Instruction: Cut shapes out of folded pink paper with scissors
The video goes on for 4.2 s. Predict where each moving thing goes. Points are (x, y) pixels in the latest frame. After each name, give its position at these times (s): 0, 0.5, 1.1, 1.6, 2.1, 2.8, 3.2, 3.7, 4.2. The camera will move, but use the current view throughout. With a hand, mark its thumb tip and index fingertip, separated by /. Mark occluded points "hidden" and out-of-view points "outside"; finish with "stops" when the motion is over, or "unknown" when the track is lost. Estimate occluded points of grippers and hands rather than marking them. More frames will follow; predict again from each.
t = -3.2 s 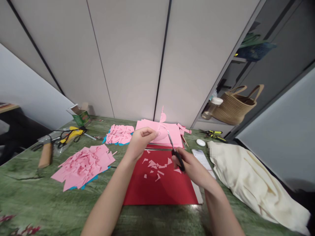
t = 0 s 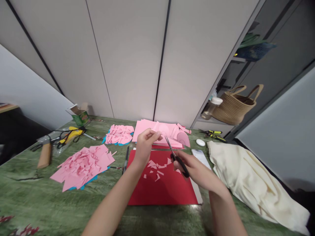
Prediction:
folded pink paper cutout: (170, 134) (175, 140) stops
left hand: (160, 132)/(160, 137) (167, 136)/(165, 141) (165, 136)/(166, 141) stops
right hand: (172, 161)/(176, 165) (174, 159)/(175, 164) (172, 156)/(172, 160) stops

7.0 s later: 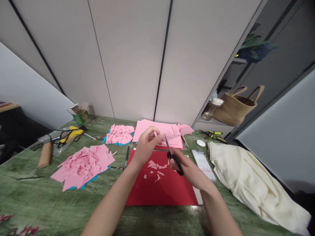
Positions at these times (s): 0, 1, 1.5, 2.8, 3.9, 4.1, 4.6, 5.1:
folded pink paper cutout: (174, 133) (174, 132) (172, 130) (166, 128) (166, 130) (166, 130) (164, 130) (165, 134)
left hand: (162, 135)/(160, 137) (163, 135)/(162, 139) (163, 136)/(163, 141) (165, 137)/(165, 143) (165, 136)/(162, 142) (166, 136)/(163, 143) (165, 136)/(166, 139) (167, 138)/(168, 139)

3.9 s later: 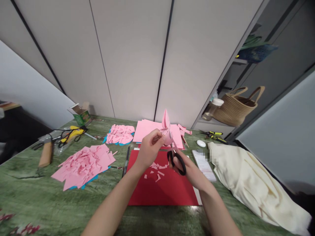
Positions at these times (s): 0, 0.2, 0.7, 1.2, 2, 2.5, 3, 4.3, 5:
folded pink paper cutout: (167, 130) (167, 130) (165, 131) (165, 134) (165, 134) (164, 137) stops
left hand: (166, 136)/(163, 142) (167, 136)/(164, 143) (166, 136)/(167, 139) stops

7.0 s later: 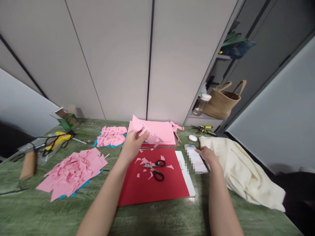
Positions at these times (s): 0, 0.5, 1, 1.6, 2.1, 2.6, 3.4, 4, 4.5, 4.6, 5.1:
black-handled scissors: (155, 168) (155, 168) (155, 168) (155, 169) (153, 169) (161, 137) (171, 130) (181, 137) (184, 137) (183, 138) (180, 138)
folded pink paper cutout: (146, 132) (149, 133) (148, 134) (146, 132) (145, 132) (144, 124) (154, 128) (163, 142) stops
left hand: (149, 131)/(148, 136) (152, 133)/(152, 136) (151, 133)/(149, 137) (149, 131)/(148, 136) (148, 131)/(148, 134) (142, 129)/(144, 127) (149, 133)/(151, 124) (158, 149)/(162, 140) (157, 152)/(162, 134) (156, 151)/(161, 134) (159, 153)/(161, 134)
right hand: (197, 149)/(201, 149) (196, 146)/(200, 149) (162, 164)/(163, 159) (162, 163)/(160, 159) (162, 164)/(161, 164) (167, 145)/(167, 145) (183, 132)/(174, 134) (175, 140)/(178, 134) (173, 142)/(178, 134) (172, 142)/(177, 135) (171, 143)/(175, 135)

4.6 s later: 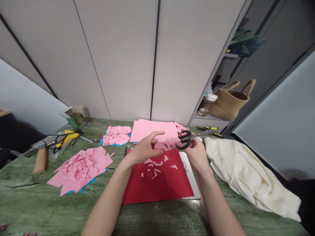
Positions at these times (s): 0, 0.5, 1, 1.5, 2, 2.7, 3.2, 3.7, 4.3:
black-handled scissors: (190, 138) (187, 138) (200, 140) (186, 142) (174, 156) stops
folded pink paper cutout: (168, 142) (168, 143) (172, 139) (153, 130) (149, 128) (156, 132) stops
left hand: (161, 151)/(166, 134) (164, 153)/(166, 135) (177, 152)/(179, 150) (157, 131)/(157, 135) (153, 129)/(153, 133) (162, 137)/(156, 143) stops
right hand: (177, 143)/(181, 135) (176, 143)/(180, 136) (182, 138)/(188, 132) (175, 151)/(176, 144) (172, 162)/(177, 167) (172, 159)/(175, 166) stops

